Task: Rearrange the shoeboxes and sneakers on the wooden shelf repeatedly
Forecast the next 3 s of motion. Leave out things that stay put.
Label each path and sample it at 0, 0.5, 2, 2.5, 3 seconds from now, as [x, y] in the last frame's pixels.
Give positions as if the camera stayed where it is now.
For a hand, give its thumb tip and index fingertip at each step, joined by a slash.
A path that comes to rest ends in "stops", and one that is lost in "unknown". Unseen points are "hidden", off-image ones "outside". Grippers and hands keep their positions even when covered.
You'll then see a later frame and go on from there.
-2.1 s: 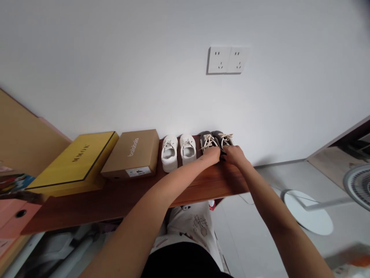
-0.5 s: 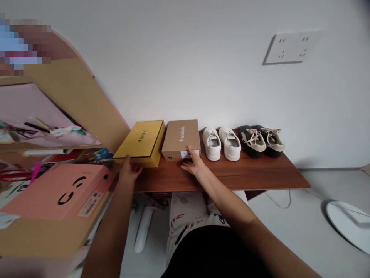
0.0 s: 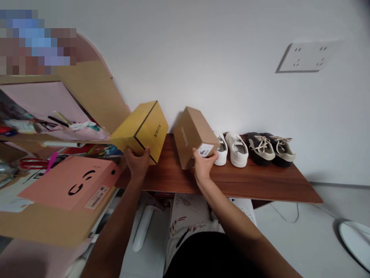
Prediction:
yellow shoebox: [142, 131] [152, 136] [157, 142] stops
white sneaker: [220, 149] [220, 149] [228, 142] stops
white sneaker: [237, 149] [237, 149] [246, 148] stops
left hand: [150, 150]/[140, 150] [156, 163]/[157, 164] [219, 150]/[219, 150] [274, 161]/[272, 151] [264, 149]/[262, 150]
right hand: [195, 149]/[211, 148] [187, 156]/[183, 150] [255, 157]/[249, 157] [283, 157]/[290, 154] unknown

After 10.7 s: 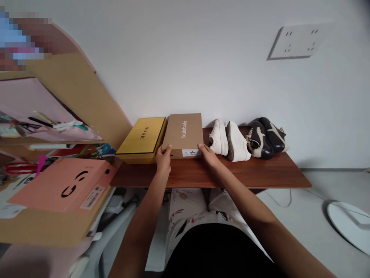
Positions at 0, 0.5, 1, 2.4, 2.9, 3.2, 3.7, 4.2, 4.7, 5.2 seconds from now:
white sneaker: [237, 143] [237, 143] [238, 141] [230, 138] stops
black sneaker with cream laces: [259, 140] [259, 140] [259, 140] [259, 140] [257, 136] [253, 132] [252, 134] [253, 133] [253, 137] [253, 137]
left hand: [170, 145]/[167, 144] [170, 148]/[163, 144] [224, 151]/[212, 142] [232, 149]/[231, 139] [270, 155]/[263, 149] [263, 153]/[262, 145] [262, 149]/[262, 147] [265, 147]/[267, 139] [178, 159]/[173, 153] [133, 148]/[130, 150]

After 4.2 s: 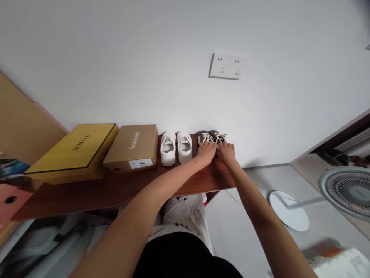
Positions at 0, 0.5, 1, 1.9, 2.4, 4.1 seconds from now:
left hand: [212, 154]/[215, 146] [117, 176]/[111, 168] [56, 166]/[53, 169] [77, 184]/[80, 181] [85, 184]/[83, 183] [172, 163]/[163, 154]
right hand: [218, 150]/[219, 147] [159, 167]/[161, 166] [140, 155]/[143, 160] [122, 166]/[119, 158] [123, 174]/[122, 168] [201, 161]/[203, 161]

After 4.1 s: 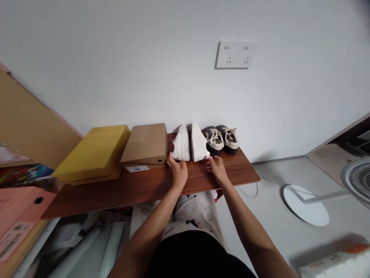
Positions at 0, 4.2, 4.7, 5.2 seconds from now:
yellow shoebox: [94, 154] [81, 154] [81, 156] [81, 157]
left hand: [182, 160]/[172, 152] [72, 176]/[82, 173] unknown
right hand: [211, 157]/[212, 157] [93, 161]/[106, 148] unknown

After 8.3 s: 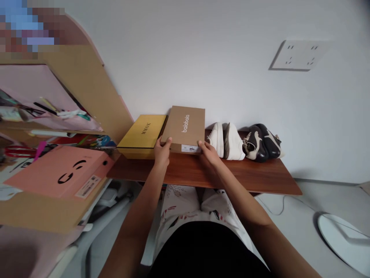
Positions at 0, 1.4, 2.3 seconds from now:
left hand: [170, 138]/[166, 135] [220, 151]/[210, 144] [221, 154]/[219, 146]
right hand: [199, 142]/[196, 141] [235, 153]/[239, 149] [226, 155]/[228, 148]

